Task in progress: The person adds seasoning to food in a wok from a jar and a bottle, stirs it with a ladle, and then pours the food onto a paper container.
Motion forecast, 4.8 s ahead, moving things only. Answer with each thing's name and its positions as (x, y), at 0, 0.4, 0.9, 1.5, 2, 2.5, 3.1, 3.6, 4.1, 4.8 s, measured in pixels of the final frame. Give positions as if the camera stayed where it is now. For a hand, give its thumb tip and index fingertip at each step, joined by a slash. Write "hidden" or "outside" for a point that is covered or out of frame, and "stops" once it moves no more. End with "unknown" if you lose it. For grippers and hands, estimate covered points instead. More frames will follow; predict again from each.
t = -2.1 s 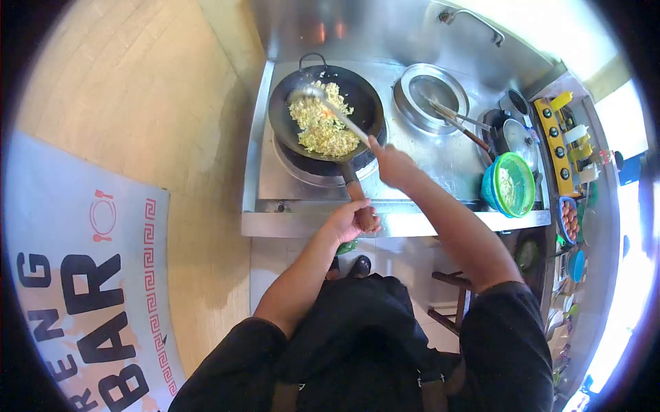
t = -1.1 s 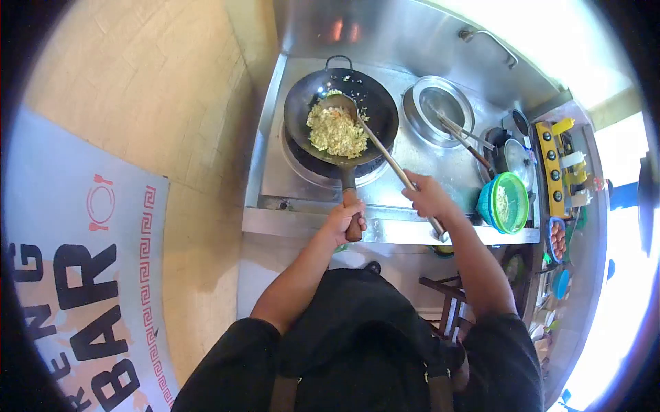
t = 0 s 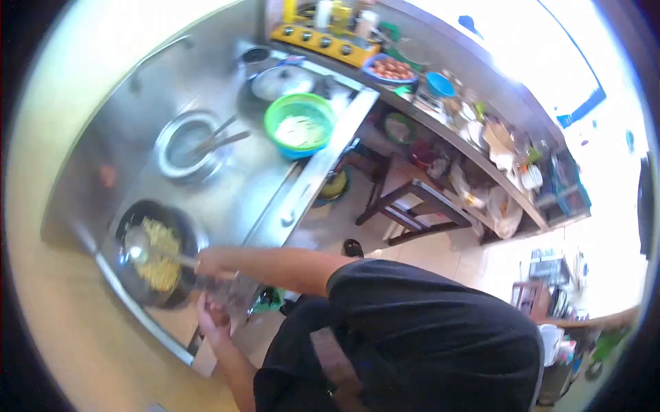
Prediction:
clear jar of white seasoning: (466, 118) (466, 118) (464, 116) (439, 151) (421, 138) (369, 146) (251, 268) (211, 286) (182, 299) (183, 324)
white jar lid: (469, 112) (469, 112) (470, 112) (463, 132) (464, 121) hidden hidden hidden hidden hidden
small pale spoon: hidden (449, 111) (449, 111) (449, 111) (448, 109) (451, 106) (275, 262) (196, 271) (176, 283) (153, 272)
left hand: (202, 293)/(204, 298) (257, 294)/(258, 291) (424, 129)/(419, 131) (444, 131)/(454, 143) (421, 112)/(432, 121) (356, 129)/(367, 122) (220, 291)/(226, 259) unknown
right hand: (207, 274)/(206, 266) (434, 130)/(435, 124) (467, 112)/(474, 108) (475, 132)/(470, 126) (452, 109)/(451, 107) (449, 116)/(448, 111) (297, 233)/(285, 242) (205, 248)/(197, 259) (183, 268)/(177, 275) (158, 261)/(153, 266)

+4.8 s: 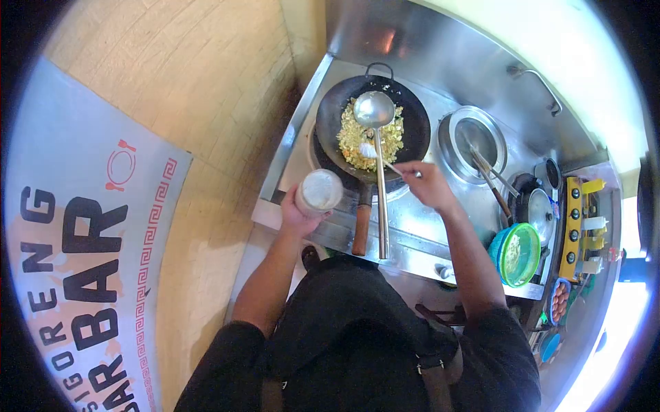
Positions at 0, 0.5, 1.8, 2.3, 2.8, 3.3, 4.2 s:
clear jar of white seasoning: (319, 193) (309, 200) (336, 192) (319, 192) (306, 201) (331, 196) (330, 196)
small pale spoon: (383, 161) (348, 170) (361, 205) (368, 175) (349, 178) (356, 208) (362, 204)
left hand: (294, 182)/(317, 175) (283, 191)/(307, 183) (309, 177)/(336, 173) (293, 183)/(316, 176) (280, 192)/(304, 183) (306, 180)/(333, 174) (303, 179)/(332, 176)
right hand: (404, 173)/(395, 165) (392, 177)/(378, 168) (383, 212)/(377, 206) (390, 183)/(384, 179) (389, 186)/(379, 176) (381, 209)/(375, 205) (388, 211)/(384, 206)

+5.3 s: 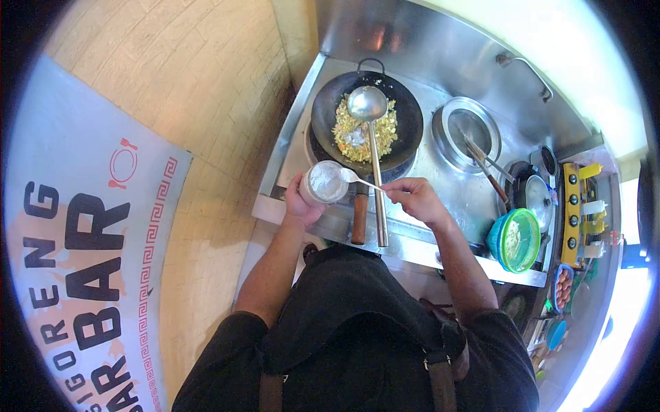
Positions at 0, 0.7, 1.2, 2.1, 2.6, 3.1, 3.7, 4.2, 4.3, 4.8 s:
long steel ladle: (374, 160) (374, 160) (374, 160) hidden hidden hidden (371, 166) (385, 152) (403, 174) (435, 163)
clear jar of white seasoning: (324, 183) (281, 205) (383, 248) (523, 342) (527, 360) (532, 366) hidden hidden hidden hidden
white jar lid: hidden hidden (542, 369) (562, 371) (554, 374) hidden hidden hidden hidden hidden
small pale spoon: (364, 182) (371, 154) (535, 318) (548, 355) (548, 355) hidden hidden hidden hidden hidden
left hand: (298, 169)/(325, 164) (262, 194)/(286, 184) (386, 235)/(408, 231) (531, 333)/(525, 342) (531, 352)/(531, 350) (581, 374)/(572, 383) (425, 343)/(425, 340) (352, 235)/(362, 246) (365, 213)/(371, 221) (386, 215)/(382, 221)
right hand: (388, 194)/(383, 189) (383, 161)/(377, 151) (516, 326)/(520, 322) (537, 361)/(543, 359) (532, 363)/(535, 362) (543, 352)/(543, 354) (369, 205)/(372, 200) (424, 206)/(419, 177) (436, 223)/(427, 195) (481, 208)/(466, 180)

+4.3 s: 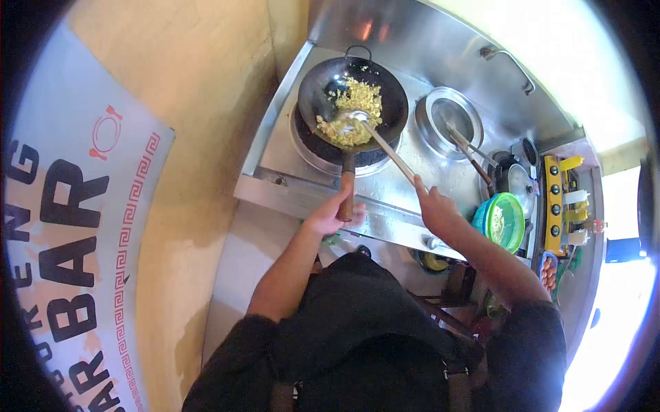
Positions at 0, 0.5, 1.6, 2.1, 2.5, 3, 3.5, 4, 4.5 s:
long steel ladle: (390, 151) (422, 141) (385, 125) (429, 140) (395, 118) (428, 127) (383, 135) (382, 119) (383, 142)
left hand: (352, 190)/(357, 199) (375, 189)/(371, 196) (373, 191)/(369, 195) (389, 191)/(386, 196) (374, 195)/(371, 196) (392, 192)/(389, 197) (367, 192)/(364, 193) (365, 188)/(364, 193) (371, 187)/(370, 192)
right hand: (425, 198)/(415, 170) (470, 182)/(454, 156) (413, 183)/(410, 154) (490, 180)/(469, 156) (416, 164)/(414, 140) (486, 163)/(469, 142) (403, 170)/(403, 153) (412, 171)/(407, 151) (416, 177)/(413, 178)

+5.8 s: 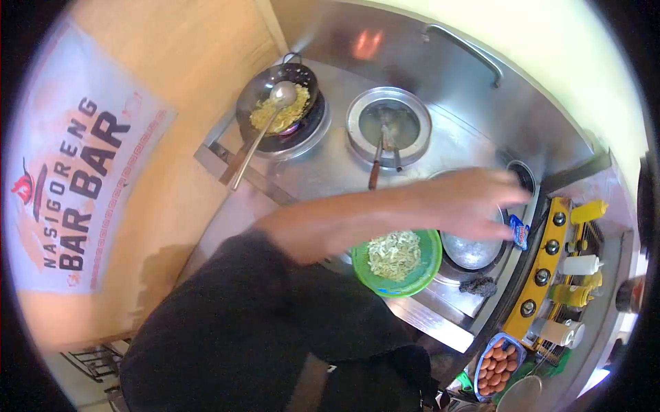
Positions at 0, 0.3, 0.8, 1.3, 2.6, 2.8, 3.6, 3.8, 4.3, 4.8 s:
sauce bottle with red label: hidden (402, 112) (152, 128) (176, 130) (213, 121) (216, 121) (213, 117) (214, 117) (221, 113) (261, 110)
red bottle cap: hidden hidden (187, 116) (185, 81) (245, 209) (245, 208) (241, 208) (238, 210) (236, 215) (253, 153)
left hand: (501, 239)/(517, 201) (454, 164)/(440, 37) (178, 146)/(178, 108) (186, 133)/(200, 112) (223, 119)/(232, 107) (225, 119)/(233, 107) (219, 118)/(224, 112) (219, 117)/(223, 113) (225, 110)/(232, 94) (245, 148)/(258, 97)

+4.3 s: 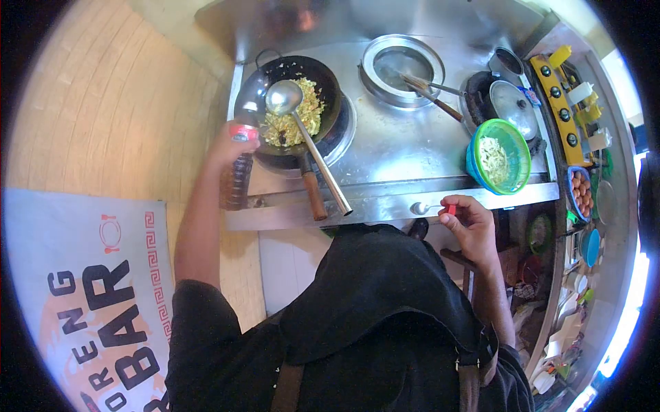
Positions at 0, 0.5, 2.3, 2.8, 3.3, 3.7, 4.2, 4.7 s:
long steel ladle: (310, 144) (310, 144) (310, 144) (310, 144) (307, 138) (321, 118) (295, 122) (300, 123)
sauce bottle with red label: (239, 154) (383, 82) (633, 153) (620, 137) stops
red bottle cap: (450, 210) (545, 110) hidden (630, 136) stops
left hand: (256, 141)/(243, 122) (460, 123)/(447, 61) unknown
right hand: (442, 215)/(447, 198) (565, 148)/(571, 133) (633, 147)/(635, 146) unknown

